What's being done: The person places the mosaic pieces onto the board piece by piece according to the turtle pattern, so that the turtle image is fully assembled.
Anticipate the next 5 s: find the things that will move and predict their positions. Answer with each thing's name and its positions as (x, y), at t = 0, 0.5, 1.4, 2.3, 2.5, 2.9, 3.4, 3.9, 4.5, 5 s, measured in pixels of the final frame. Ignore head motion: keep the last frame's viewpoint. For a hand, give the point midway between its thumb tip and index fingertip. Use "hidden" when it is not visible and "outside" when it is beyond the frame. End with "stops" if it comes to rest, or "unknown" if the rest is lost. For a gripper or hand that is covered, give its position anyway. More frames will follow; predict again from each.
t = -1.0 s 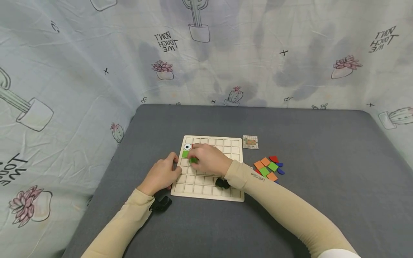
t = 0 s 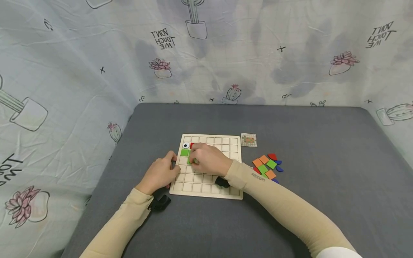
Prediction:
red quarter-circle tile: (272, 156) (272, 156) (272, 156) (272, 156) (270, 157) (272, 155) (273, 153) (272, 154) (267, 153) (255, 154)
right hand: (190, 165) (200, 165) (239, 162) (270, 153) (268, 156) (269, 156) (269, 157) (267, 157) (262, 155) (252, 158)

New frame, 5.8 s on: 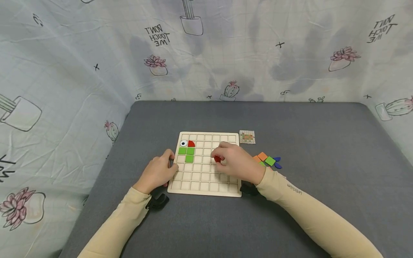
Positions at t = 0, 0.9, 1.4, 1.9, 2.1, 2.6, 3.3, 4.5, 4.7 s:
red quarter-circle tile: (217, 158) (189, 167) stops
right hand: (213, 163) (185, 171) (183, 169) (185, 170) (186, 170) (185, 172) (207, 164) (256, 152) (257, 151)

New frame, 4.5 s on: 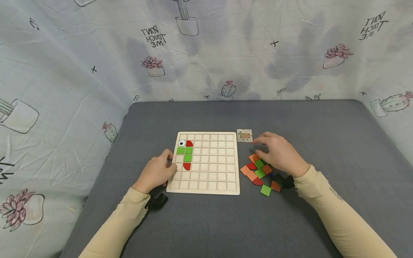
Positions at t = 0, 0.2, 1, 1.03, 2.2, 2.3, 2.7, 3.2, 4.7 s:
orange square tile: (259, 155) (259, 155) (259, 155) (259, 155) (260, 154) (260, 154) (257, 152) (241, 153) (197, 157)
right hand: (254, 149) (255, 148) (257, 156) (257, 156) (256, 157) (256, 157) (252, 156) (237, 157) (192, 160)

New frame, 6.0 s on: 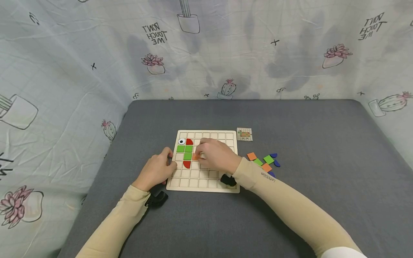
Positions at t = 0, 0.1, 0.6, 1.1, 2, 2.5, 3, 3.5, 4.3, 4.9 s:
orange square tile: (252, 156) (252, 156) hidden hidden (251, 155) (251, 154) (251, 156) (251, 156) (244, 155) (209, 158)
right hand: (196, 159) (199, 158) (217, 156) (237, 155) (246, 156) (246, 156) (246, 158) (246, 158) (239, 160) (205, 162)

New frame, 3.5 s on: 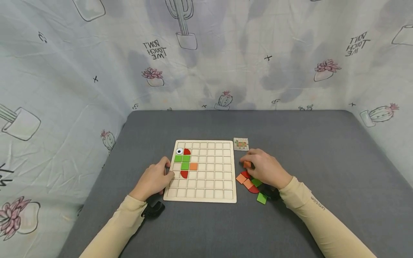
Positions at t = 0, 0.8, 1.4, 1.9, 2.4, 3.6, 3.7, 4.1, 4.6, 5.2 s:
orange square tile: (247, 164) (241, 164) (206, 167) (191, 173) stops
right hand: (243, 167) (235, 169) (201, 171) (187, 177) (188, 177) (201, 173) (204, 173) (220, 175) (237, 173) (238, 180)

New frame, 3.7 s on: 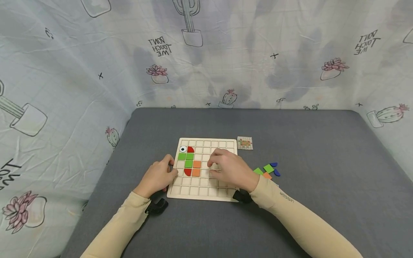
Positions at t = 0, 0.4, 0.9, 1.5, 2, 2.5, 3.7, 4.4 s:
orange square tile: (245, 177) (245, 177) (245, 177) (244, 176) (244, 177) (244, 177) (235, 172) (216, 163)
right hand: (208, 171) (223, 173) (241, 172) (242, 178) (242, 181) (242, 180) (230, 177) (211, 167)

